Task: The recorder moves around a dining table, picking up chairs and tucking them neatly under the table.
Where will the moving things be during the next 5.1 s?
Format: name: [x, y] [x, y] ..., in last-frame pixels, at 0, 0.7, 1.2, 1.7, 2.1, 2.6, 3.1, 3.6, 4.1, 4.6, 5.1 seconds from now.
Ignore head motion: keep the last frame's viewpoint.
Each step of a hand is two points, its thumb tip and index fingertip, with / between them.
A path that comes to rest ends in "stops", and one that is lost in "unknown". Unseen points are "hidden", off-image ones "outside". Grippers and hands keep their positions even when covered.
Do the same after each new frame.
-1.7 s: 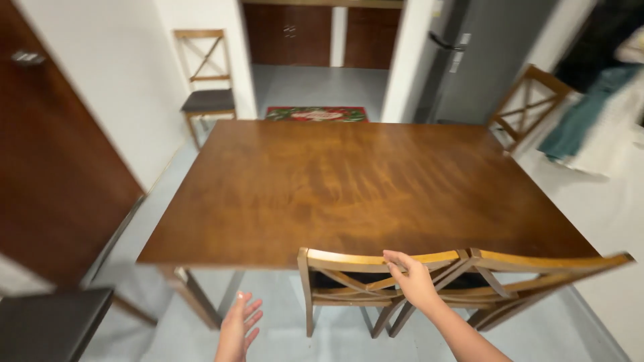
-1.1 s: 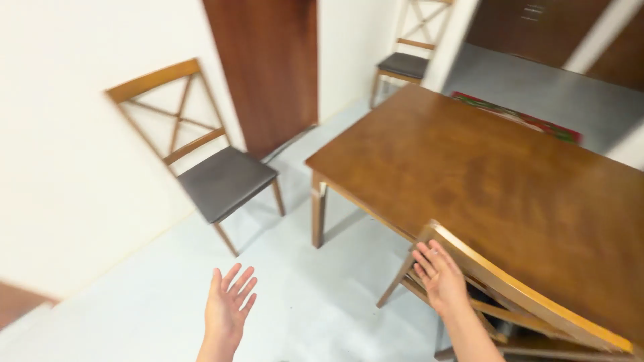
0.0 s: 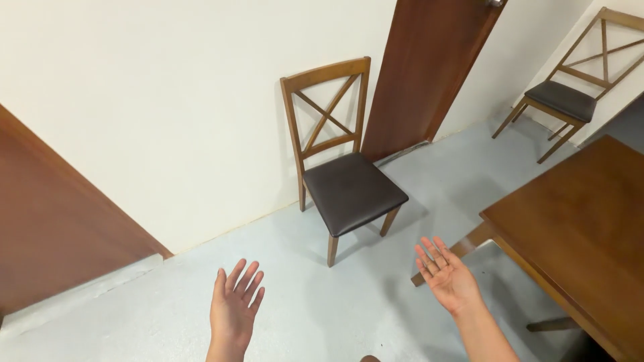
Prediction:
wooden cross-back chair with dark seat: [339, 163] [339, 163] [339, 163] [332, 156] [332, 152] [327, 159] [326, 165] [321, 175] [317, 182] [323, 190] [325, 191]
left hand: [221, 272]/[246, 262] [227, 128]/[243, 132] [271, 75]/[271, 81] [297, 81]/[294, 81] [292, 86]/[292, 80] [283, 98]/[282, 95] [285, 108]/[287, 112] [277, 128]/[279, 132] [269, 142]/[271, 145] [271, 119]/[278, 129] [277, 131]/[281, 135]
right hand: [446, 250]/[436, 239] [384, 143]/[379, 139] [394, 128]/[392, 127] [365, 114]/[367, 112] [339, 111]/[339, 111] [322, 107]/[321, 107] [336, 136]/[338, 136] [344, 149]/[345, 145] [327, 158]/[327, 152] [274, 182]/[275, 192] [271, 166]/[267, 168]

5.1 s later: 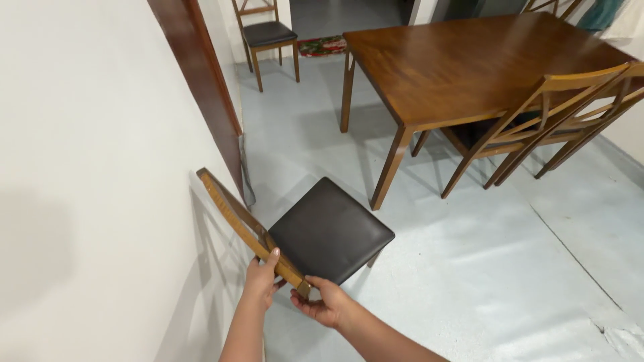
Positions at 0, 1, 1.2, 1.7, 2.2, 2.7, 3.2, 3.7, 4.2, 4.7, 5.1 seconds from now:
wooden cross-back chair with dark seat: [292, 241] [356, 239] [359, 238] [356, 236] [369, 240] [377, 238] [395, 237] [416, 239] [429, 244] [436, 234] [428, 229]
left hand: [276, 250]/[266, 252] [388, 260]/[385, 253] [319, 242]/[295, 227] [313, 225]/[285, 205] [327, 211]/[303, 190] [334, 209]/[320, 198] [377, 218]/[357, 203] [425, 267]/[405, 250] [407, 265]/[412, 257] [402, 238]/[405, 231] [386, 219]/[387, 210]
right hand: [309, 277]/[300, 286] [446, 249]/[433, 253] [441, 244]/[438, 243] [431, 249]/[428, 258] [422, 267]/[420, 283] [400, 283]/[417, 278] [456, 272]/[472, 265] [523, 273]/[531, 262] [532, 276]/[546, 264] [526, 280]/[543, 270] [496, 274]/[512, 267]

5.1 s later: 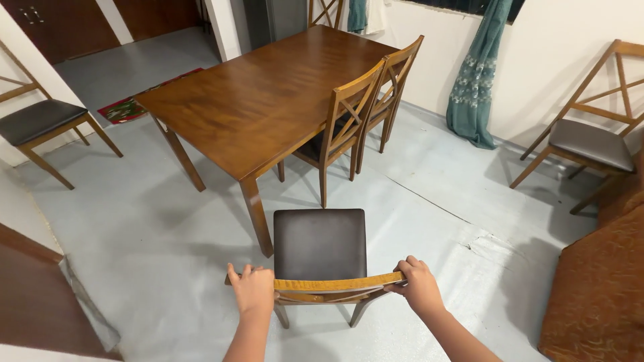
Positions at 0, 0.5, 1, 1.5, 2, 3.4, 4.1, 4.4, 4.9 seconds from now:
wooden cross-back chair with dark seat: [319, 266] [313, 260] [326, 226] [341, 200] [345, 190] [324, 184] [343, 171] [302, 181] [302, 181]
left hand: [272, 296]/[268, 286] [276, 287]/[268, 276] [305, 257]/[294, 250] [331, 236]/[320, 232] [333, 225]/[321, 219] [306, 217]/[296, 213] [348, 161]/[341, 167] [360, 155]/[355, 162] [376, 153]/[375, 159]
right hand: [388, 290]/[396, 275] [395, 271]/[397, 259] [404, 220]/[402, 209] [408, 183]/[406, 176] [405, 175]/[402, 167] [386, 169]/[381, 163] [390, 173]/[379, 163] [449, 131]/[442, 127] [489, 122]/[481, 124]

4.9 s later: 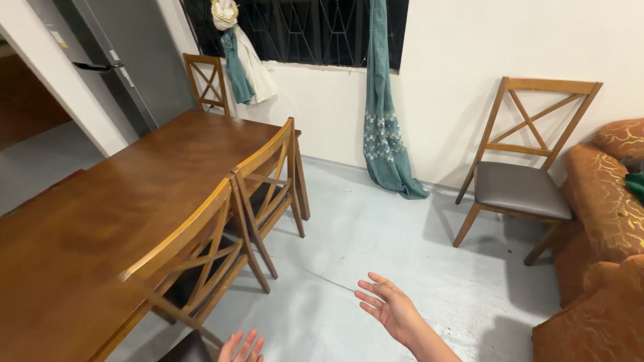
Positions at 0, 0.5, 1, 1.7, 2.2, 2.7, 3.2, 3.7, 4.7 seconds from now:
wooden cross-back chair with dark seat: [269, 191] [269, 191] [269, 191] [269, 191] [266, 178] [266, 181] [274, 171] [277, 170] [277, 153]
left hand: [231, 337]/[240, 336] [263, 221]/[271, 227] [244, 176]/[249, 180] [243, 150]/[229, 156] [248, 156]/[232, 157] [241, 159]/[234, 165] [260, 153]/[251, 157] stops
right hand: [376, 284]/[370, 277] [380, 190]/[371, 191] [333, 151]/[327, 153] [303, 112]/[298, 112] [285, 122]/[279, 114] [283, 131]/[277, 125] [290, 123]/[285, 120] [299, 127]/[297, 121] [297, 120]/[292, 117]

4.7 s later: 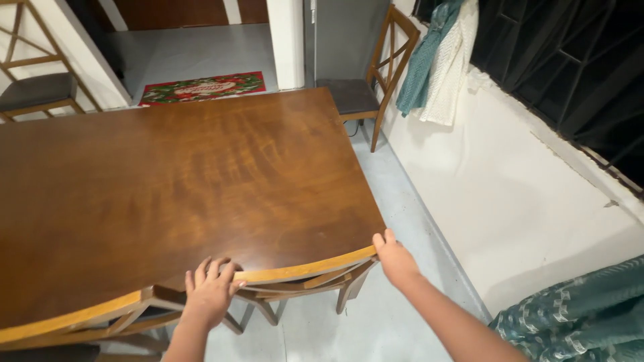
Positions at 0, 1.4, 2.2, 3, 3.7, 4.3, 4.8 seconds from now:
wooden cross-back chair with dark seat: [300, 284] [310, 278] [241, 298] stops
wooden cross-back chair with dark seat: [96, 324] [96, 324] [96, 324] [96, 320] [108, 319] [96, 339] [100, 341]
left hand: [246, 280]/[239, 268] [253, 275]/[247, 263] [112, 277]/[101, 252] [45, 318]/[9, 309] [61, 323]/[34, 311] [35, 357]/[28, 335] outside
right hand: [384, 256]/[381, 246] [392, 250]/[381, 241] [204, 292]/[215, 249] [152, 292]/[150, 277] [173, 283]/[169, 270] [145, 329]/[156, 307] [159, 333]/[170, 311]

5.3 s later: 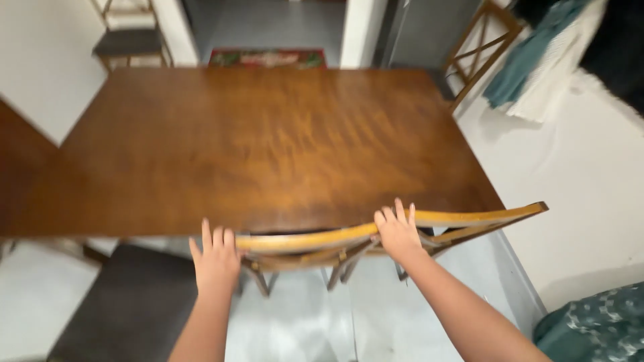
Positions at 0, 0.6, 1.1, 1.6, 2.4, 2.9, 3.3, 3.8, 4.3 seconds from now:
wooden cross-back chair with dark seat: [302, 253] [316, 249] [316, 254] [314, 249] [321, 244] [320, 247] [310, 252] stops
left hand: [246, 252]/[230, 233] [252, 247]/[237, 226] [259, 246]/[243, 230] [255, 241]/[238, 227] [267, 239]/[248, 222] [271, 239]/[247, 216] [274, 283]/[242, 247] outside outside
right hand: [373, 238]/[379, 219] [380, 236]/[386, 222] [382, 233]/[387, 220] [378, 232]/[384, 221] [389, 225]/[393, 217] [386, 227]/[389, 215] [381, 225]/[385, 215] [348, 245]/[353, 212] outside

